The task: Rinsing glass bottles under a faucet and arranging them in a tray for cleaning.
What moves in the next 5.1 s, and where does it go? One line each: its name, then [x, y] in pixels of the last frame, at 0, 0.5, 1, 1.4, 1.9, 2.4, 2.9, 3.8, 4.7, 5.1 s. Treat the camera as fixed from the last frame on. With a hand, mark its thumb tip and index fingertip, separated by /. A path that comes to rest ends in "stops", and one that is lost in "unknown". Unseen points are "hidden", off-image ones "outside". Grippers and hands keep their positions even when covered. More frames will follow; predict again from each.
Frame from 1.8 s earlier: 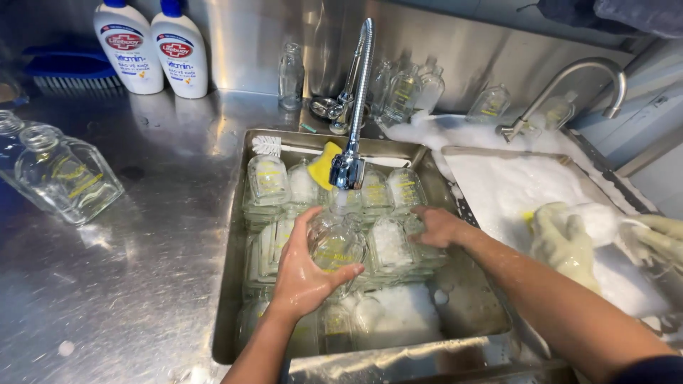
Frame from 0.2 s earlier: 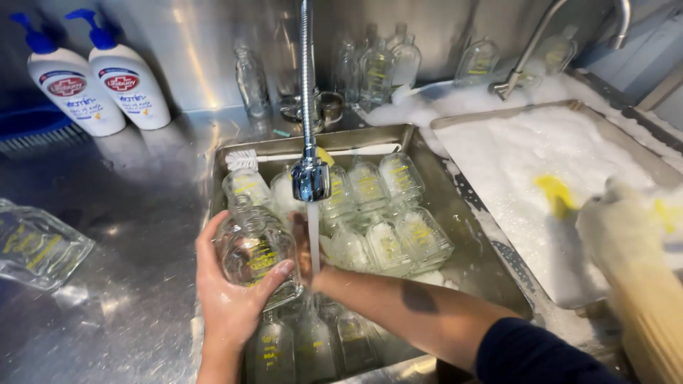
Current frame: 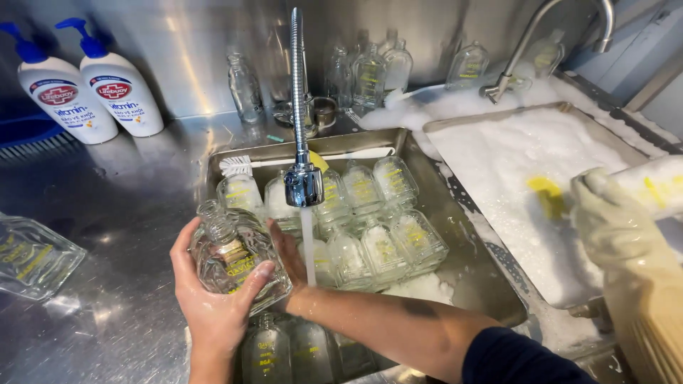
pair of clear glass bottles with yellow print: [239, 259] [260, 262] [282, 269] [306, 283] [305, 279] [298, 280] [300, 279] [309, 282] [298, 284] [300, 284]
pair of clear glass bottles with yellow print: [382, 251] [382, 251] [393, 252] [378, 256] [372, 259] [385, 214] [382, 213] [384, 214] [391, 217] [379, 232]
left hand: [267, 263]/[201, 220] [287, 269]/[233, 224] [307, 275]/[260, 228] [333, 301]/[292, 239] [334, 300]/[289, 242] [327, 286]/[276, 243] [331, 282]/[276, 242] [339, 293]/[285, 241] [330, 286]/[273, 242] [323, 287]/[272, 244]
right hand: [251, 271]/[273, 223] [352, 258]/[362, 238] [382, 252]/[402, 226] [372, 267]/[376, 230] [362, 267]/[370, 233] [394, 204]/[392, 193] [388, 207]/[383, 199] [395, 199]/[390, 194] [421, 189]/[390, 189] [414, 204]/[369, 205]

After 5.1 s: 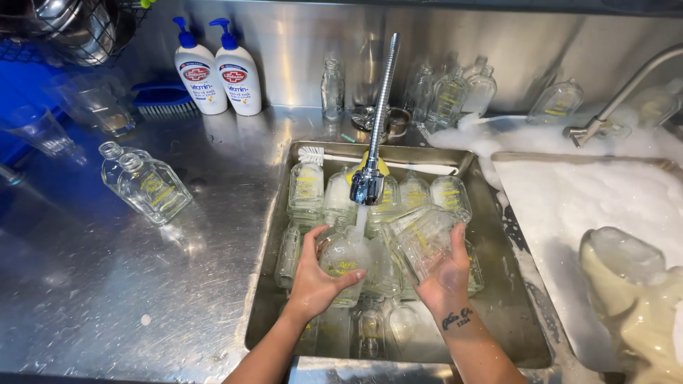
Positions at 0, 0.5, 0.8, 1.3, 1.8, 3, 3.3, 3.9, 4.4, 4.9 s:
pair of clear glass bottles with yellow print: [345, 265] [346, 265] [320, 253] [309, 222] [310, 216] [307, 209] [309, 210] [310, 207] [314, 202] [313, 199]
pair of clear glass bottles with yellow print: [424, 240] [431, 227] [377, 260] [365, 279] [366, 283] [366, 296] [365, 288] stops
left hand: [363, 273]/[329, 226] [364, 282]/[334, 228] [320, 291]/[317, 216] [294, 263]/[331, 203] [286, 253]/[332, 198] [278, 247]/[335, 195] [279, 247]/[340, 194] [278, 238]/[340, 192] [280, 222]/[347, 190] [279, 219]/[344, 188]
right hand: [463, 224]/[420, 215] [437, 226]/[459, 206] [366, 284]/[381, 224] [349, 293]/[368, 238] [346, 296]/[362, 244] [343, 311]/[359, 259] [354, 304]/[363, 252] [350, 301]/[364, 249] [347, 304]/[359, 245] [347, 303]/[364, 251]

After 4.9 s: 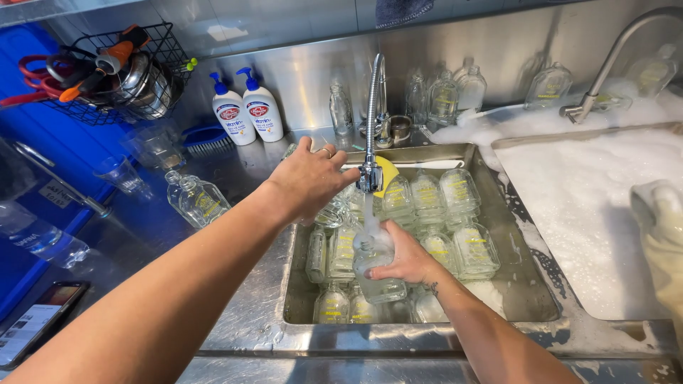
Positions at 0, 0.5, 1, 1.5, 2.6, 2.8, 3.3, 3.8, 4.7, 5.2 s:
pair of clear glass bottles with yellow print: [323, 188] [322, 186] [321, 188] [301, 205] [291, 214] [291, 215] [292, 217] [291, 219] [286, 223] [285, 224]
left hand: [298, 206]/[347, 177] [301, 202]/[351, 177] [328, 201]/[366, 193] [324, 226]/[342, 212] [320, 224]/[330, 214] [321, 225]/[329, 214] [321, 237]/[333, 220] [316, 241]/[326, 222] [311, 245]/[320, 229] [315, 242]/[321, 228]
right hand: [364, 277]/[377, 235] [367, 278]/[378, 237] [365, 277]/[377, 235] [362, 275]/[373, 231] [367, 285]/[368, 244] [369, 283]/[372, 244] [368, 283]/[372, 245] [363, 285]/[365, 245] [366, 265]/[388, 228] [365, 266]/[383, 231]

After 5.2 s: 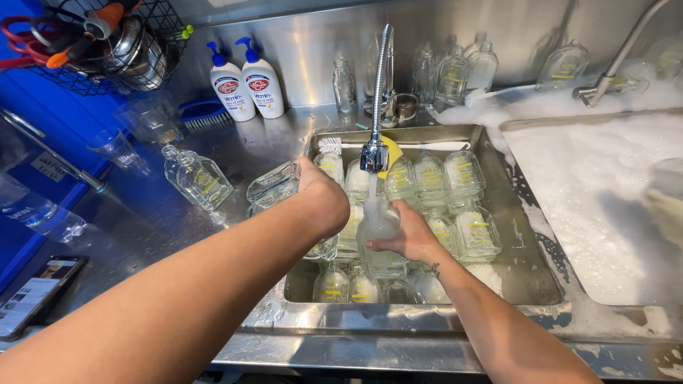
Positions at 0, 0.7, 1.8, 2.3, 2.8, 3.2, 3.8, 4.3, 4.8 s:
pair of clear glass bottles with yellow print: [286, 202] [280, 203] [273, 203] [273, 204] [272, 207] [296, 261] [290, 185] [266, 191] [301, 214]
pair of clear glass bottles with yellow print: [381, 241] [380, 242] [382, 250] [385, 258] [374, 239] [379, 234] [370, 222] [349, 217] [384, 211]
left hand: [317, 221]/[323, 207] [312, 230]/[317, 212] [305, 230]/[307, 209] [307, 229]/[306, 210] [305, 226]/[318, 208] [270, 285]/[318, 229] [280, 183]/[290, 170] [245, 196]/[260, 169] [304, 218]/[278, 201]
right hand: [366, 247]/[386, 211] [367, 248]/[384, 216] [363, 259]/[370, 220] [371, 269]/[371, 234] [363, 245]/[379, 213] [370, 234]/[396, 206] [373, 193]/[380, 198] [348, 191]/[364, 192] [397, 179]/[388, 187]

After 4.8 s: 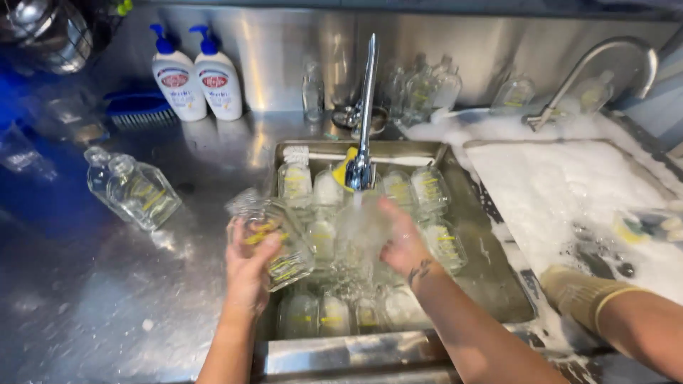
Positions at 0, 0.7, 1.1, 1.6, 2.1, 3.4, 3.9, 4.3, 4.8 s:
pair of clear glass bottles with yellow print: [272, 240] [348, 255] [350, 254] [351, 259] [348, 262] [346, 263] [347, 266] [339, 259] [339, 258]
pair of clear glass bottles with yellow print: [363, 235] [452, 192] [448, 201] [447, 202] [446, 203] [447, 194] [446, 195] [436, 198] [434, 199]
left hand: [278, 246]/[243, 223] [370, 277]/[336, 219] [372, 278]/[343, 225] [372, 284]/[341, 226] [368, 286]/[340, 228] [366, 289]/[341, 230] [366, 287]/[343, 234] [360, 278]/[329, 231] [361, 277]/[329, 232]
right hand: [378, 201]/[366, 208] [474, 189]/[441, 190] [469, 196]/[425, 186] [469, 201]/[437, 201] [472, 192]/[439, 190] [487, 194]/[458, 190] [485, 194]/[458, 186] [473, 193]/[447, 191] [473, 193]/[442, 195]

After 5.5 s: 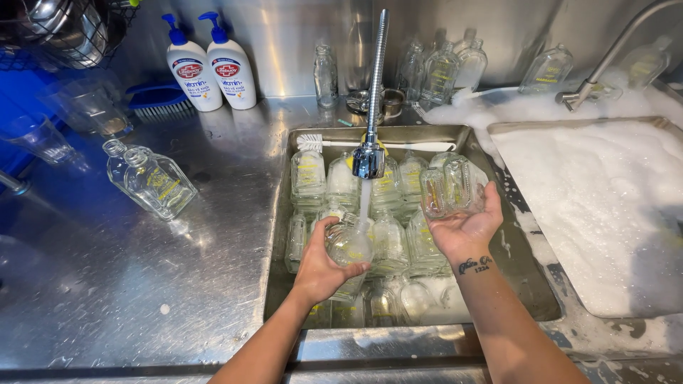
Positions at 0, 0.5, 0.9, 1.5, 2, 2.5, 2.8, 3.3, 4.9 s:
pair of clear glass bottles with yellow print: [349, 247] [350, 247] [350, 245] [380, 226] [311, 243] [273, 192] [272, 218] [274, 217] [348, 105]
pair of clear glass bottles with yellow print: [451, 187] [452, 186] [453, 187] [462, 184] [411, 224] [374, 248] [372, 241] [374, 245] [379, 251]
left hand: [369, 268]/[338, 221] [369, 269]/[339, 221] [375, 260]/[341, 218] [399, 230]/[397, 193] [316, 267]/[345, 269] [296, 220]/[313, 216] [302, 240]/[312, 244] [311, 233]/[311, 240] [392, 169]/[393, 161]
right hand: [497, 178]/[459, 185] [499, 177]/[459, 187] [499, 179]/[459, 187] [505, 166]/[468, 180] [400, 219]/[428, 177] [373, 262]/[372, 209] [375, 256]/[372, 207] [369, 258]/[366, 209] [362, 266]/[361, 210]

